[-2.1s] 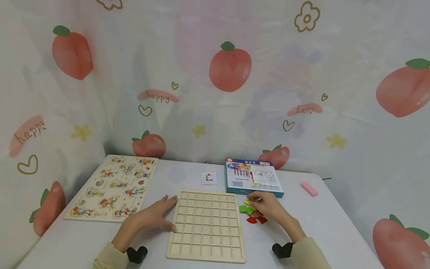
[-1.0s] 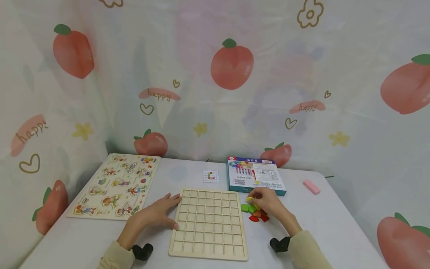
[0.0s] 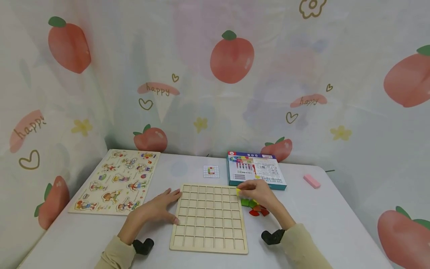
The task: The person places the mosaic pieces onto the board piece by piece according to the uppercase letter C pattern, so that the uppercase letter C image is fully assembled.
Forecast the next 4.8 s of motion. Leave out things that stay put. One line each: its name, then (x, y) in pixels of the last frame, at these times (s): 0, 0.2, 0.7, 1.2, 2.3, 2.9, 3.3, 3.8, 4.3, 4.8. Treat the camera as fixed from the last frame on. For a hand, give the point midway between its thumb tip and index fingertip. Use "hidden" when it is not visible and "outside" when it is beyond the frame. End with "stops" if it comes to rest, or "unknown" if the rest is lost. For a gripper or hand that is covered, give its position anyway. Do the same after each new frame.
yellow quarter-circle mosaic piece: (239, 192) (235, 193) (227, 194) (219, 196) stops
right hand: (246, 190) (242, 190) (234, 192) (226, 193) (224, 194) (227, 193) (235, 192) (248, 193) (262, 197) (270, 199)

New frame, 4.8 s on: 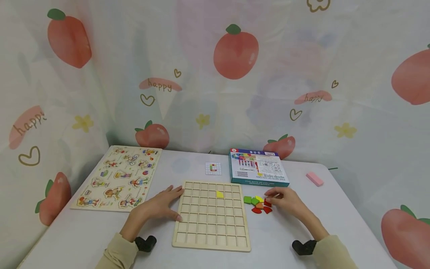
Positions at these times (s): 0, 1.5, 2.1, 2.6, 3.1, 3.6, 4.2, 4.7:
red square mosaic piece: (267, 203) (262, 196) (245, 193) (231, 193) (221, 191) (215, 191) stops
right hand: (272, 197) (266, 193) (253, 191) (240, 190) (230, 190) (224, 191) (220, 192) (220, 193)

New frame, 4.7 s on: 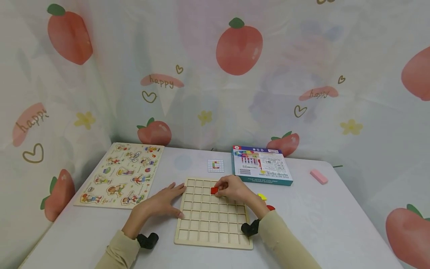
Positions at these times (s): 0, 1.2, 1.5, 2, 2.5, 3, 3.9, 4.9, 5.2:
yellow quarter-circle mosaic piece: (262, 197) (262, 197) (262, 197) (262, 197) (262, 197) (261, 196) (260, 194) (243, 187) (233, 187)
right hand: (223, 191) (238, 189) (244, 190) (256, 191) (268, 191) (267, 196) (266, 194) (249, 187) (241, 185)

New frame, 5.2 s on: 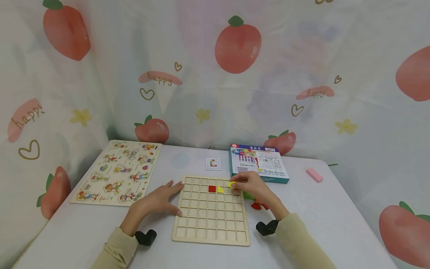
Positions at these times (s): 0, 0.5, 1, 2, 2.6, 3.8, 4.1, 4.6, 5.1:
yellow quarter-circle mosaic piece: (231, 185) (220, 184) (209, 185) (204, 189) stops
right hand: (238, 183) (227, 182) (216, 183) (211, 186) (212, 186) (233, 183) (240, 182) (250, 183) (254, 190)

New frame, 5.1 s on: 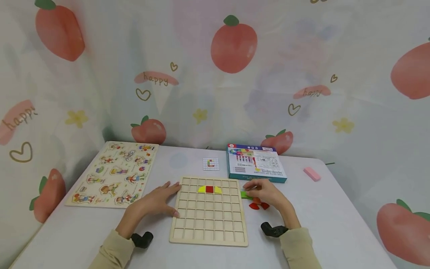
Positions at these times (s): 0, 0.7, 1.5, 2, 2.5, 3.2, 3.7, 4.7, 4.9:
green square mosaic piece: (245, 194) (245, 194) (246, 186) (235, 187) (225, 190) (211, 190) (202, 193) (201, 196) (201, 196)
right hand: (251, 190) (249, 194) (251, 184) (244, 185) (233, 189) (219, 190) (210, 192) (208, 196) (209, 196)

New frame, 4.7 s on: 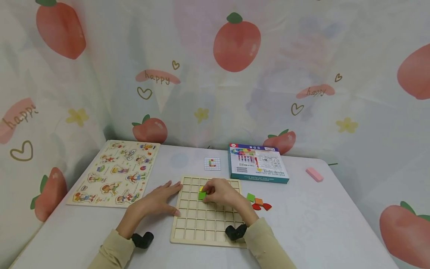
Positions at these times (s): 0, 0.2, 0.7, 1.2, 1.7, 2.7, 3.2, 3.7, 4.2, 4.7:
green square mosaic piece: (251, 197) (251, 197) (251, 197) hidden hidden (250, 197) (249, 197) (249, 197) (242, 197) (234, 197)
right hand: (210, 196) (210, 196) (211, 195) (225, 194) (237, 195) (257, 195) (255, 196) (255, 194) (249, 193) (243, 195)

